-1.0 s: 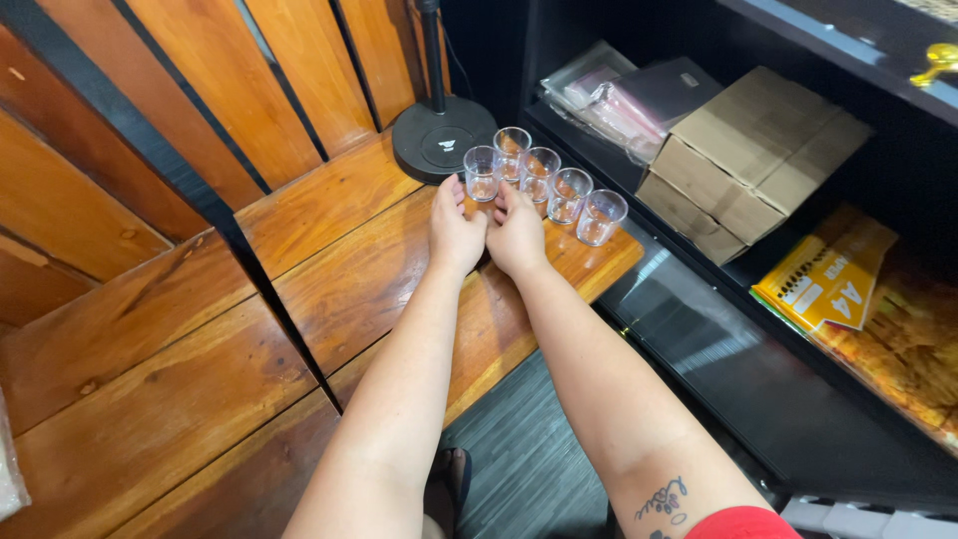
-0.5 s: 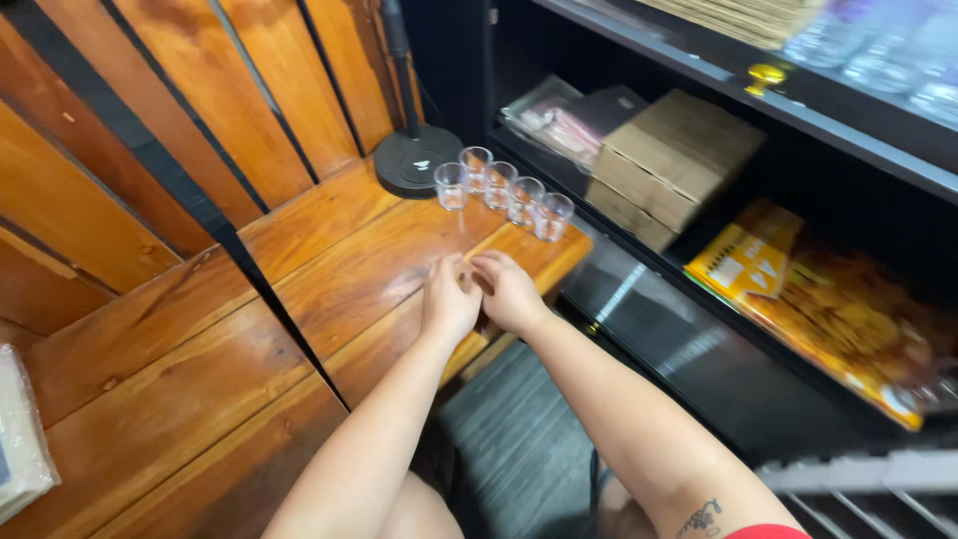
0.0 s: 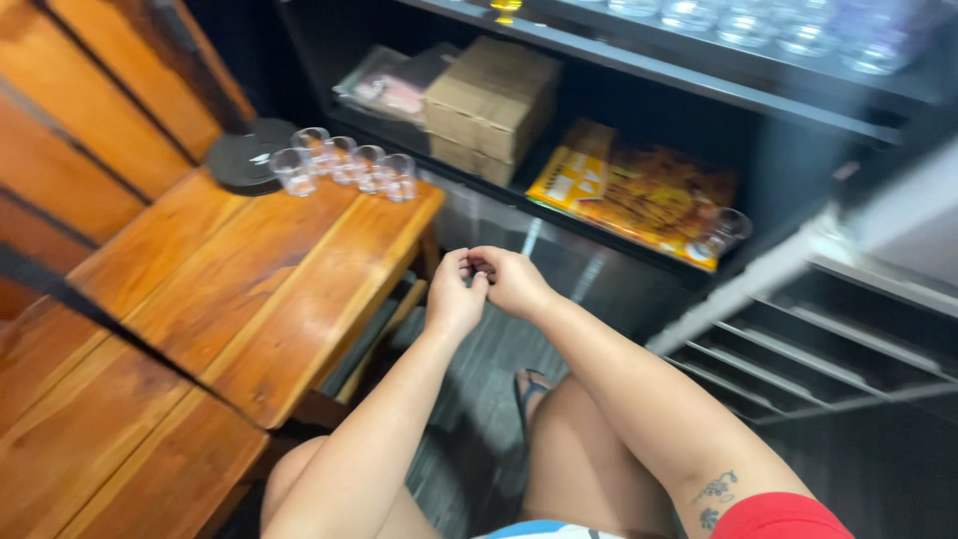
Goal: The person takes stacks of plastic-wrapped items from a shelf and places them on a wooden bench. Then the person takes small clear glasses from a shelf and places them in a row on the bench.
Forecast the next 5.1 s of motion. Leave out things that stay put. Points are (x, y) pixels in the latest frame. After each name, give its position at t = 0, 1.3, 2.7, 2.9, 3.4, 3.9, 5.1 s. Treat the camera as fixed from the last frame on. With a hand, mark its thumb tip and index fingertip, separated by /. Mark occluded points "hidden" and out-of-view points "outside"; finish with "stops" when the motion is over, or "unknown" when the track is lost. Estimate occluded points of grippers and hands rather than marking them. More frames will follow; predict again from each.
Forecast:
small clear shot glass: (724, 234) (717, 235) (689, 232) (687, 233) (596, 207) (381, 190) (308, 180)
left hand: (481, 275)/(467, 252) (684, 264)/(697, 226) (659, 268)/(667, 226) (656, 271)/(664, 228) (585, 258)/(570, 207) (398, 236)/(371, 200) (324, 213)/(298, 189)
right hand: (477, 281)/(465, 256) (689, 269)/(730, 256) (667, 253)/(699, 240) (666, 256)/(698, 242) (585, 234)/(612, 207) (389, 218)/(403, 186) (321, 204)/(334, 177)

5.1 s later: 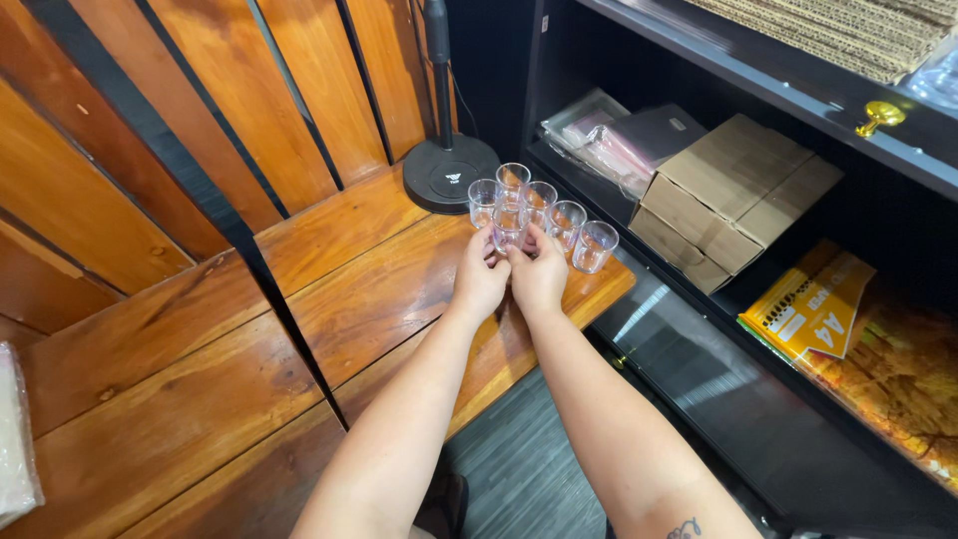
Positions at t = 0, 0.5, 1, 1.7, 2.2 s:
left hand: (509, 259)/(491, 224) (506, 262)/(486, 225) (507, 262)/(491, 225) (505, 266)/(487, 229) (504, 294)/(500, 266)
right hand: (509, 248)/(532, 224) (508, 249)/(533, 222) (508, 250)/(532, 221) (507, 257)/(535, 231) (509, 290)/(516, 256)

